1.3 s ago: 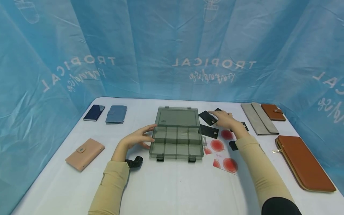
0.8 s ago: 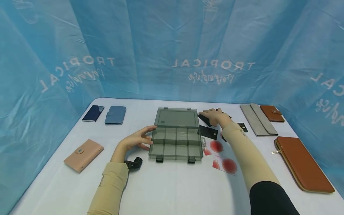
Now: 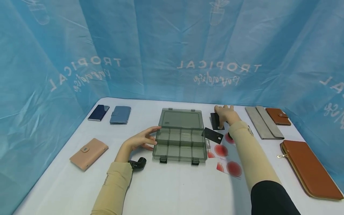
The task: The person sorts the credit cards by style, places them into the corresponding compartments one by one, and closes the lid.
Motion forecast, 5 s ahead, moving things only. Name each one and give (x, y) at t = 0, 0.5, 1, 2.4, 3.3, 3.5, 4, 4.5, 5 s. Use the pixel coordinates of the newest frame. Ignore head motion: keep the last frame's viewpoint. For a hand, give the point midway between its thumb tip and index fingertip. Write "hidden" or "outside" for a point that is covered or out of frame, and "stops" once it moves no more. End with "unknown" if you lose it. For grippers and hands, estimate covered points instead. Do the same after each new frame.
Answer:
black credit card: (217, 121) (218, 118) (218, 113) (176, 126) (167, 136) stops
right hand: (214, 120) (217, 111) (222, 108) (178, 120) (172, 131) (171, 132) (173, 127) (198, 121) (205, 133)

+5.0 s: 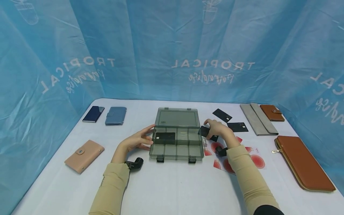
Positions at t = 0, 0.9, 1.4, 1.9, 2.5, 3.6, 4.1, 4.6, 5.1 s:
black credit card: (209, 133) (214, 122) (211, 116) (198, 121) (188, 136) stops
right hand: (201, 131) (212, 115) (209, 110) (200, 116) (190, 131) (192, 129) (220, 125) (226, 126) (220, 126)

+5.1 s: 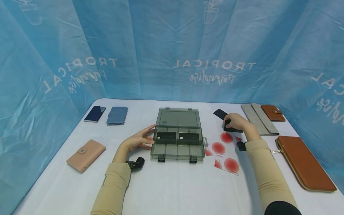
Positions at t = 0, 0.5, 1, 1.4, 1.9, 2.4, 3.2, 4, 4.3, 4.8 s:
black credit card: (233, 126) (220, 122) (201, 116) (187, 120) (172, 127) (167, 133) (167, 137) stops
black credit card: (221, 114) (221, 114) (221, 114) (221, 114) (221, 114) (221, 114) (221, 114) (220, 118) (222, 120) (227, 122)
right hand: (221, 126) (209, 113) (200, 107) (189, 112) (173, 121) (170, 130) (186, 115) (215, 121) (218, 118) (222, 120)

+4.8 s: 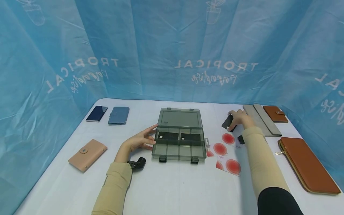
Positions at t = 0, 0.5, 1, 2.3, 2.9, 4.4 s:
black credit card: (229, 122) (228, 118) (207, 119) (190, 138) stops
red and white card: (231, 140) (231, 140) (231, 140) (231, 140) (232, 140) (208, 126)
right hand: (224, 121) (226, 111) (208, 114) (196, 126) (219, 132) (208, 122)

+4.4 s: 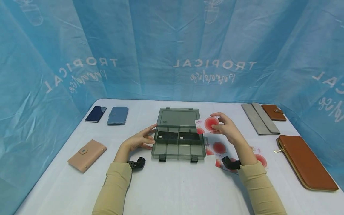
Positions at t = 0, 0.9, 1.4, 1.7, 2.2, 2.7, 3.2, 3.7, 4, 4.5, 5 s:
red and white card: (207, 125) (167, 149) stops
red and white card: (216, 148) (216, 148) (216, 148) (216, 148) (216, 148) (217, 139) (220, 135) (215, 126) (205, 126) (192, 147) (190, 150)
right hand: (207, 121) (168, 144) (168, 146) (179, 138) (212, 144) (216, 141) (219, 137) (218, 124) (208, 123) (195, 140) (192, 146)

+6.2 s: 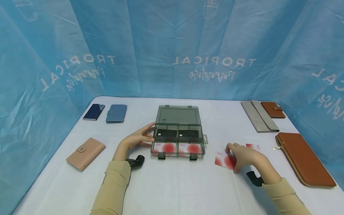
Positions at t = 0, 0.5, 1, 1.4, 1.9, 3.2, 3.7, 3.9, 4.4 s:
red and white card: (226, 161) (224, 151) (216, 129) (198, 123) (176, 138) (165, 148) stops
red and white card: (253, 148) (253, 148) (253, 148) (253, 148) (253, 148) (253, 148) (241, 148) (238, 148) (231, 148)
right hand: (225, 163) (224, 151) (218, 126) (203, 120) (179, 132) (185, 139) (223, 145) (239, 151) (231, 149)

